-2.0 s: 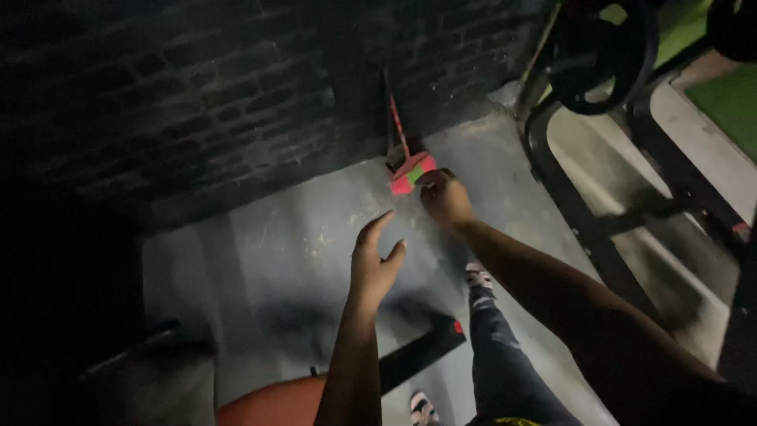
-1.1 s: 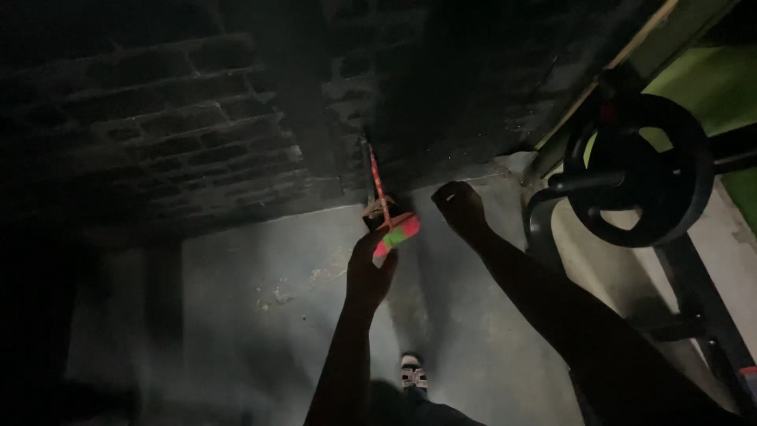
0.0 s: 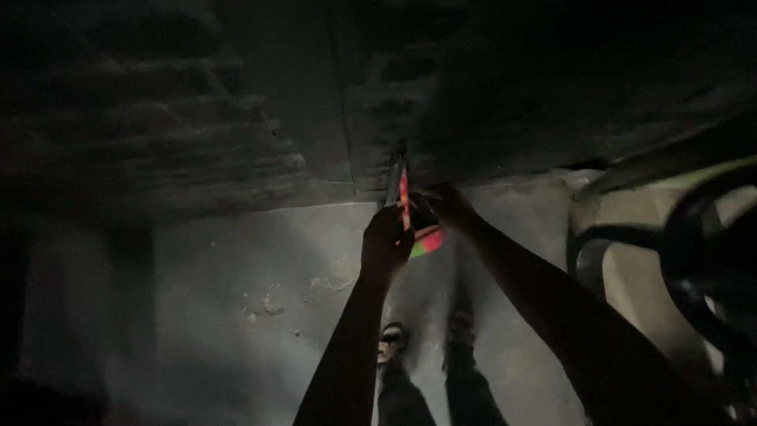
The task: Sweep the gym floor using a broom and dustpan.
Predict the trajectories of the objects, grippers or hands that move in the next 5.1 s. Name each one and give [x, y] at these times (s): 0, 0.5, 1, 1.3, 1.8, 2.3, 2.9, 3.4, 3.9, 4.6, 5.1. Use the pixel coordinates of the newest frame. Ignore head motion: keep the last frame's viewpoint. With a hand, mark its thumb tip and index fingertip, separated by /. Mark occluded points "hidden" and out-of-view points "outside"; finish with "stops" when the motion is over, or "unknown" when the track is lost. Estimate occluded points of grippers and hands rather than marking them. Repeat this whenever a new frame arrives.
red broom with pink and green bristles: [407, 219] [407, 219] [415, 211] [411, 227] [437, 279] [450, 291] [556, 236] [556, 224] [426, 268] [516, 226] [396, 285]
red dustpan with long black handle: [420, 215] [382, 225] [381, 228] [409, 234] [367, 271] [368, 298] [391, 257] [407, 254] [401, 268] [362, 301] [355, 317]
left hand: [411, 229]/[403, 208] [414, 173]/[386, 152] [401, 179]/[385, 166] [395, 209]/[390, 193] [350, 287]/[341, 287] [341, 313]/[328, 323] [376, 303]/[364, 317] [401, 286]/[389, 296] [389, 303]/[385, 306] [339, 375]/[333, 380] [318, 419]/outside
right hand: [423, 200]/[416, 195] [416, 181]/[420, 166] [403, 180]/[398, 164] [402, 216]/[393, 198] [466, 288]/[460, 281] [486, 327]/[494, 320] [549, 328]/[551, 320] [509, 307]/[509, 300] [470, 318]/[468, 308] [500, 274]/[502, 275] [454, 328]/[460, 325]

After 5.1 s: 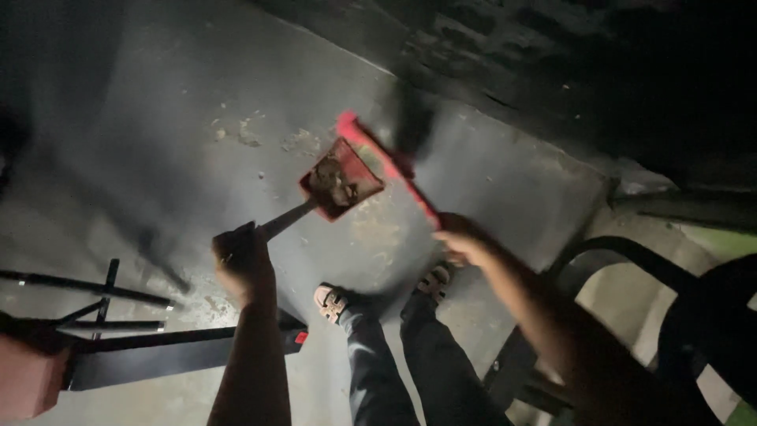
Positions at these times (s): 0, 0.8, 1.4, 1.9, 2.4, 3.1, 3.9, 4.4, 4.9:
red broom with pink and green bristles: [397, 173] [245, 243] [335, 178] [214, 223] [276, 145] [180, 81] [127, 154] [176, 122] [135, 117]
red dustpan with long black handle: [338, 181] [191, 250] [112, 268] [84, 273] [72, 265] [45, 245] [53, 226] [57, 228] [55, 238]
left hand: [257, 230]/[242, 236] [117, 311]/[108, 316] [58, 346]/[43, 355] [52, 339]/[34, 345] [51, 329]/[38, 335] [26, 317]/[15, 323] [32, 287]/[20, 292] [50, 293]/[36, 299] [49, 296]/[36, 300]
right hand: [438, 236]/[444, 238] [304, 307]/[304, 296] [345, 231]/[348, 229] [280, 278]/[281, 264] [306, 208]/[311, 201] [249, 121]/[238, 96] [212, 178]/[199, 161] [228, 173]/[228, 160] [213, 146]/[217, 138]

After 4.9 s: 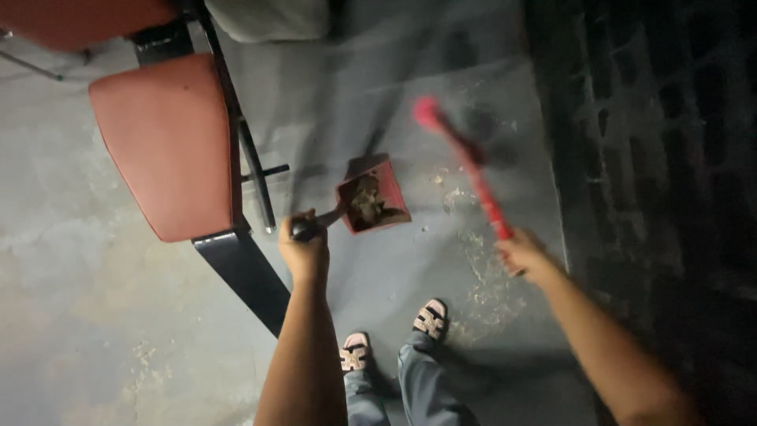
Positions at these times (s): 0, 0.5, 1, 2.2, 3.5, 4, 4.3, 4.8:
red broom with pink and green bristles: [471, 166] [482, 224] [460, 197] [485, 127] outside outside outside [457, 23]
red dustpan with long black handle: [370, 199] [373, 206] [370, 198] [393, 133] outside outside outside outside
left hand: [317, 222]/[310, 217] [321, 230]/[314, 226] [316, 223]/[309, 218] [338, 146]/[327, 141] outside outside outside outside
right hand: [496, 245]/[497, 238] [455, 287]/[465, 280] [504, 270]/[506, 260] [510, 227]/[509, 222] outside [512, 24]/[511, 31] [522, 22]/[519, 26] [476, 90]/[476, 88]

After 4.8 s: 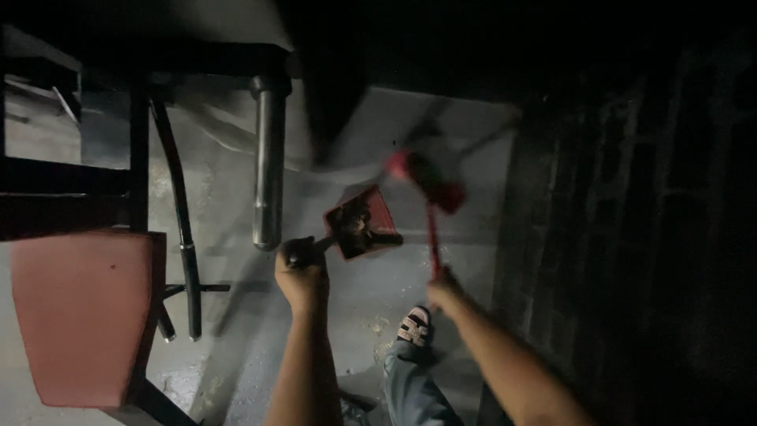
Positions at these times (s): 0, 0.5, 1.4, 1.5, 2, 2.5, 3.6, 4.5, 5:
red broom with pink and green bristles: [431, 207] [445, 181] [393, 205] [366, 230] [287, 286] [264, 271] [266, 345] [421, 364] [321, 409]
red dustpan with long black handle: [361, 224] [328, 240] [244, 306] [228, 317] [191, 344] [160, 368] [168, 398] outside outside
left hand: [317, 246]/[308, 243] [297, 265]/[290, 261] [199, 372]/[188, 375] [184, 385]/[175, 388] [156, 396]/[144, 401] outside outside outside outside
right hand: [428, 280]/[429, 275] [461, 256]/[467, 241] [406, 274]/[414, 268] [382, 297]/[388, 287] [356, 350]/[354, 323] [300, 338]/[304, 318] [311, 423]/[315, 407] outside outside

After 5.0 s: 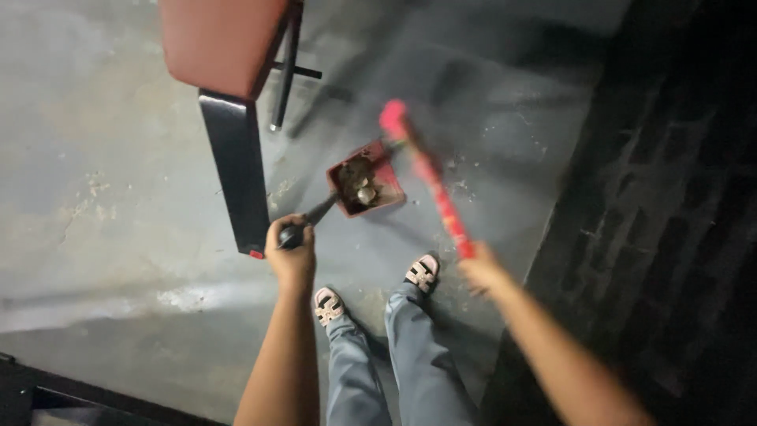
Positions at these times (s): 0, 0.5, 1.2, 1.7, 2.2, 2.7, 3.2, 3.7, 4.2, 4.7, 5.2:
red broom with pink and green bristles: [429, 174] [453, 178] [422, 156] [312, 223] [279, 226] outside outside outside outside outside outside
red dustpan with long black handle: [364, 181] [295, 215] [253, 230] [250, 236] [212, 279] outside outside outside outside outside outside
left hand: [310, 227]/[298, 224] [244, 267]/[235, 265] [218, 275]/[208, 273] [227, 273]/[215, 270] [169, 291]/[155, 285] outside outside outside outside outside outside
right hand: [459, 266]/[464, 249] [444, 246]/[445, 247] [444, 233]/[448, 225] [354, 296]/[354, 291] [390, 339]/[385, 307] outside/[208, 417] outside outside outside outside outside

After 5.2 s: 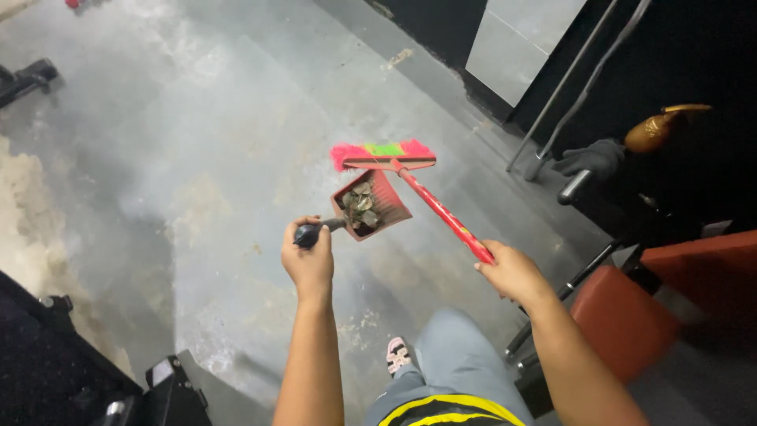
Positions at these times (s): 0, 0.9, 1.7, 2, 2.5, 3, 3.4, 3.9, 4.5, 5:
red broom with pink and green bristles: [414, 183] [341, 24] outside outside outside outside outside outside outside outside
red dustpan with long black handle: [368, 206] [318, 50] outside outside outside outside outside outside outside outside
left hand: [324, 226]/[316, 222] [264, 86]/[252, 81] outside outside outside outside outside outside outside outside
right hand: [476, 266]/[477, 250] [387, 54]/[389, 59] outside outside outside outside outside outside outside outside

